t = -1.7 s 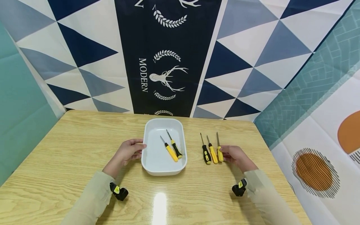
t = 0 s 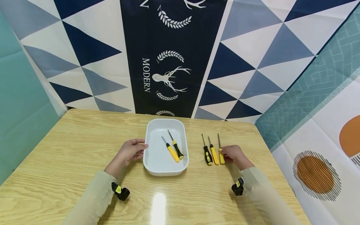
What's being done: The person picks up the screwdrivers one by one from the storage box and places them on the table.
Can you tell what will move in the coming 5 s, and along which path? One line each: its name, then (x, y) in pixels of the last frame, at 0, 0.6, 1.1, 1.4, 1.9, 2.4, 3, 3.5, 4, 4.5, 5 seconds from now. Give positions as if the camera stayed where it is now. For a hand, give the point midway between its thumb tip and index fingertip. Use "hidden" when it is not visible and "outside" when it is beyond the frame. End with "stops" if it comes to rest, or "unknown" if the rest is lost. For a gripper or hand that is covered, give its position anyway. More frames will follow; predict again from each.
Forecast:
left hand: (152, 143) (152, 143) (153, 143) (152, 143) (152, 143) (152, 143) (150, 143) (147, 142) (144, 140) (144, 140) (142, 138)
right hand: (227, 151) (228, 150) (231, 146) (230, 142) (227, 141) (220, 140) (212, 140) (204, 141) (198, 142) (194, 142) (192, 142)

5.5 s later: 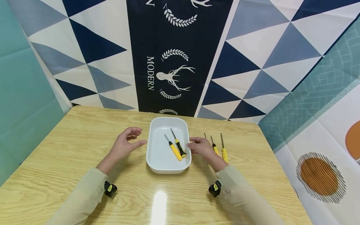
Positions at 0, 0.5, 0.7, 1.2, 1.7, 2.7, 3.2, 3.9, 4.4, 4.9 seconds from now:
left hand: (150, 135) (156, 134) (159, 134) (163, 134) (167, 133) (173, 136) (175, 137) (177, 142) stops

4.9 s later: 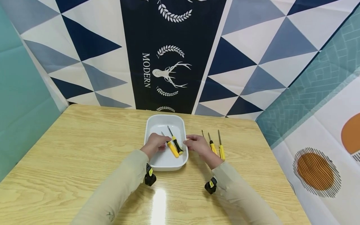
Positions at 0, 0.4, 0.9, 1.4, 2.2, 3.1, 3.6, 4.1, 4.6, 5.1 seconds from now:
yellow screwdriver with black collar: (170, 145) (171, 145) (171, 146) (172, 146) (172, 145) (169, 136) (166, 133) (159, 133) (151, 132) (143, 134)
left hand: (173, 140) (174, 140) (175, 142) (176, 143) (176, 143) (175, 133) (172, 128) (165, 128) (157, 127) (149, 129)

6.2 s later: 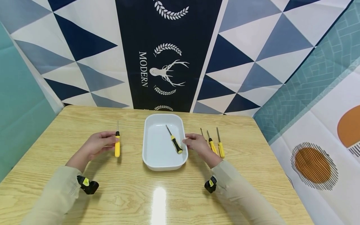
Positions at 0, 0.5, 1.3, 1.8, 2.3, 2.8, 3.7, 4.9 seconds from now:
yellow screwdriver with black collar: (118, 141) (114, 144) (113, 147) (112, 147) (111, 147) (109, 148) stops
left hand: (123, 136) (120, 139) (120, 142) (118, 144) (117, 145) (116, 144) (115, 135) (127, 130)

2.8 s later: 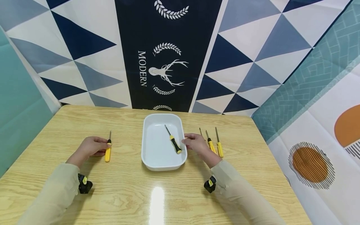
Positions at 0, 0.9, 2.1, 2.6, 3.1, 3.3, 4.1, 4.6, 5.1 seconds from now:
left hand: (114, 144) (114, 135) (126, 130) (132, 129) (135, 129) (137, 129) (144, 128) (150, 128) (156, 127)

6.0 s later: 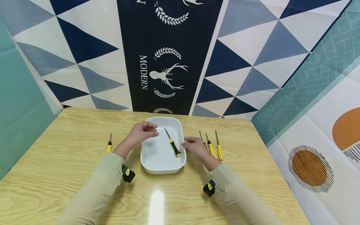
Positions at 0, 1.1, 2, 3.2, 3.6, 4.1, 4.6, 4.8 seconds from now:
left hand: (164, 130) (174, 133) (177, 137) (177, 141) (178, 141) stops

